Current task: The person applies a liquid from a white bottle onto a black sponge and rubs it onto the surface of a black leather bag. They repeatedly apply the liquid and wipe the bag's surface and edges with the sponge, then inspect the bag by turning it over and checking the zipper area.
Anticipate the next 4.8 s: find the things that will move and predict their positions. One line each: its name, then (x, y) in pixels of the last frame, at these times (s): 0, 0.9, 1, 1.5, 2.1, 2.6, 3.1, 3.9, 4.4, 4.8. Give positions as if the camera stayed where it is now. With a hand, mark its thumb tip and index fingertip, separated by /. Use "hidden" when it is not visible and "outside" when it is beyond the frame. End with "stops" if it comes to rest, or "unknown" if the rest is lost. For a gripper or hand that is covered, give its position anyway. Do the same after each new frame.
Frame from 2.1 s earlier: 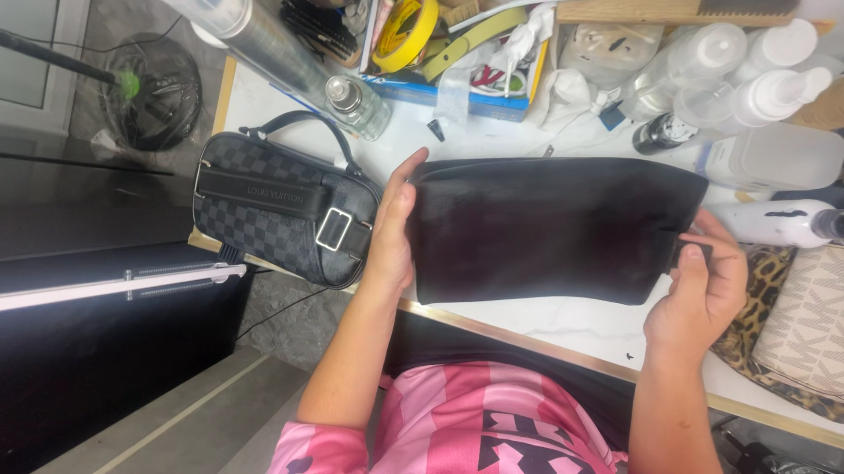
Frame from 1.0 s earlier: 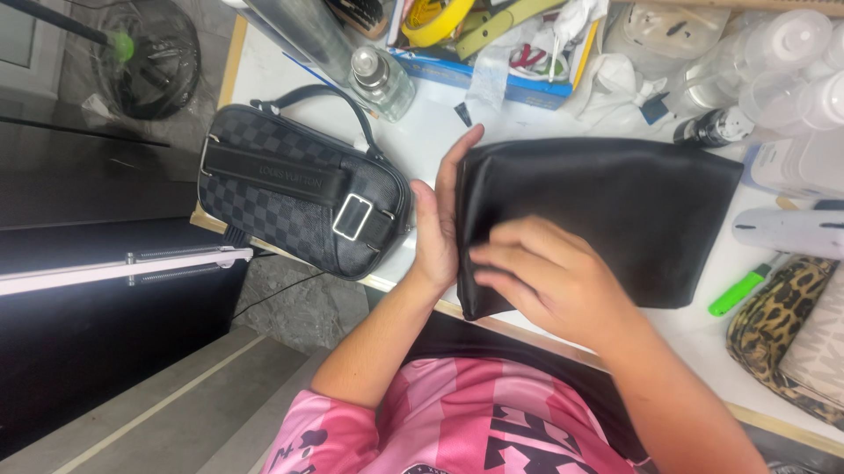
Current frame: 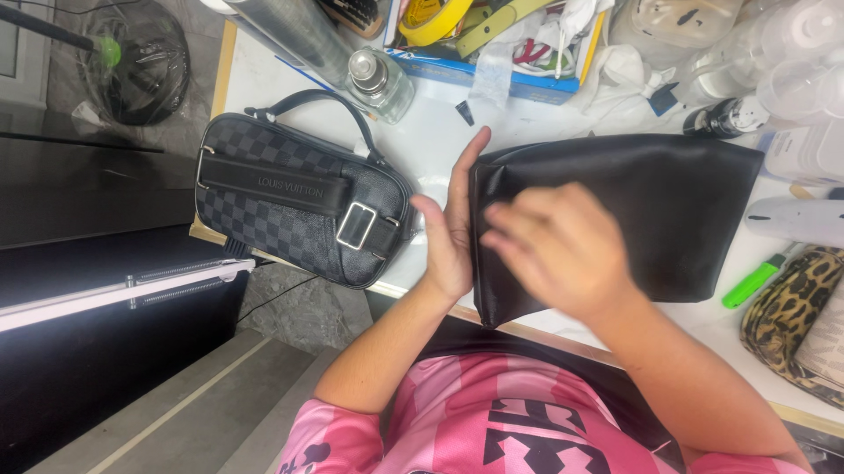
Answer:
black leather zip pouch: (609, 221) (620, 220) (621, 224) (606, 213) (602, 215) (613, 213) (613, 230) (613, 230) (600, 235) (592, 235)
small black sponge: hidden hidden hidden (713, 201) (748, 190) (589, 229) (698, 306) (728, 285) (736, 295) (744, 288)
left hand: (408, 201)/(483, 134) (439, 199)/(489, 141) (476, 201)/(488, 150) (476, 207)/(474, 174) (475, 205)/(474, 176) (455, 199)/(473, 173) (532, 205)/(478, 148) (606, 337)/(613, 323) (479, 298)/(464, 257) (496, 314)/(466, 258)
right hand: (500, 239)/(507, 213) (520, 333)/(520, 314) (551, 305)/(557, 286) (681, 190)/(697, 194) (713, 183)/(734, 189) (575, 232)/(595, 223) (706, 308)/(716, 303) (709, 292)/(734, 300) (726, 302)/(739, 306) (733, 300)/(748, 297)

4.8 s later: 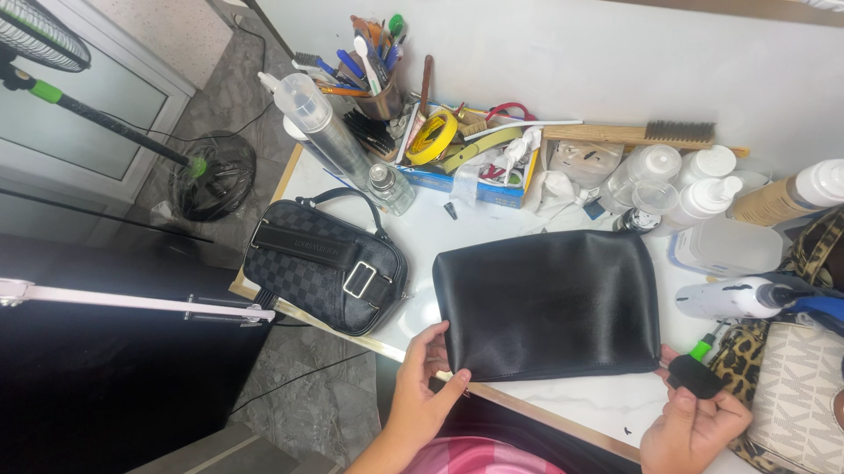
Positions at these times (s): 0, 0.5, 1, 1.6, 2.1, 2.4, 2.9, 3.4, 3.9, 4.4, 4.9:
black leather zip pouch: (547, 307) (584, 258) (584, 228) (589, 223) (584, 229) (576, 224) (574, 211) (578, 221) (581, 227) (577, 242) (586, 233)
small black sponge: (694, 377) (731, 318) (716, 272) (648, 330) (657, 361) (649, 347) (650, 323) (654, 340) stops
left hand: (470, 371)/(449, 320) (468, 269)/(453, 218) (471, 200)/(456, 169) (490, 171)/(485, 162) (483, 177)/(465, 154) (480, 190)/(456, 158) (482, 233)/(448, 195) (486, 172)/(462, 142) (475, 163)/(471, 134) (475, 196)/(469, 170) (484, 192)/(476, 161)
right hand: (690, 391)/(704, 390) (724, 328)/(754, 325) (702, 278)/(726, 273) (653, 340)/(676, 337) (663, 373)/(691, 369) (656, 363)/(672, 361) (660, 315)/(678, 309) (710, 222)/(732, 185) (704, 246)/(730, 212) (688, 271)/(717, 237) (692, 268)/(739, 239)

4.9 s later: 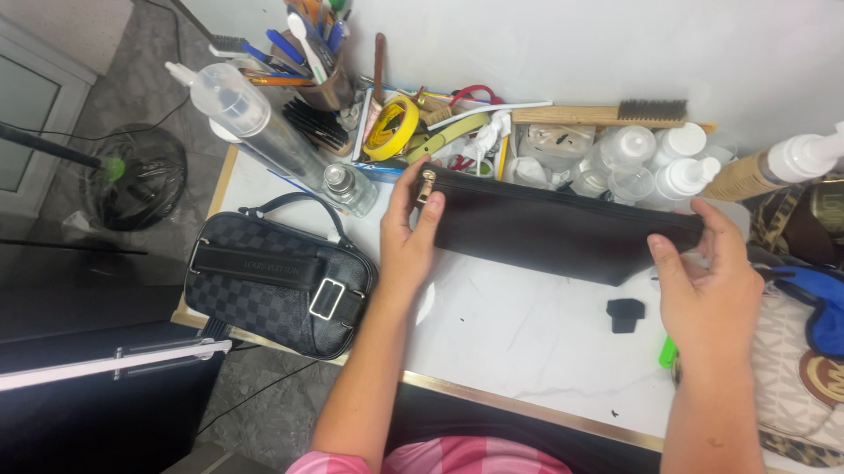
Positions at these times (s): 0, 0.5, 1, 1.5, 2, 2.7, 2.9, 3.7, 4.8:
black leather zip pouch: (554, 228) (523, 240) (525, 229) (547, 223) (561, 217) (629, 193) (629, 206) (599, 159) (506, 281)
left hand: (442, 193)/(428, 157) (536, 265)/(486, 187) (525, 282)/(477, 161) (390, 221)/(424, 144) (520, 218)/(471, 132) (422, 200)/(418, 172) (458, 228)/(451, 215) (499, 245)/(456, 151) (457, 232)/(511, 240)
right hand: (657, 249)/(699, 216) (595, 246)/(632, 205) (609, 218)/(627, 204) (641, 213)/(663, 197) (638, 214)/(663, 200) (721, 208)/(713, 198) (738, 209)/(722, 191) (760, 165)/(694, 120) (649, 287)/(642, 253)

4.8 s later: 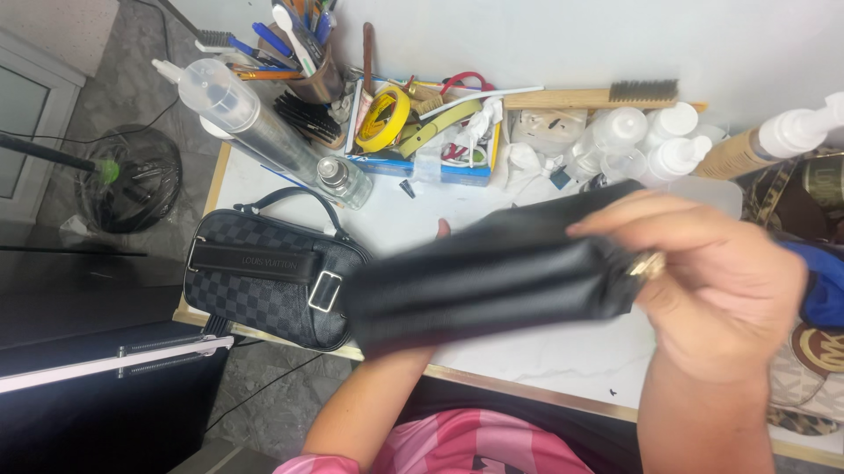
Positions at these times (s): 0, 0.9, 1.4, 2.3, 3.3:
black leather zip pouch: (501, 274) (582, 252) (572, 222) (561, 210) (557, 205)
left hand: (451, 227)/(506, 233) (390, 249)/(442, 220) (375, 222)/(415, 196) (425, 198)/(433, 163) (429, 211)/(444, 159)
right hand: (641, 272)/(633, 238) (666, 298)/(687, 265) (657, 245)/(699, 204) (701, 224)/(675, 197) (627, 254)/(690, 223)

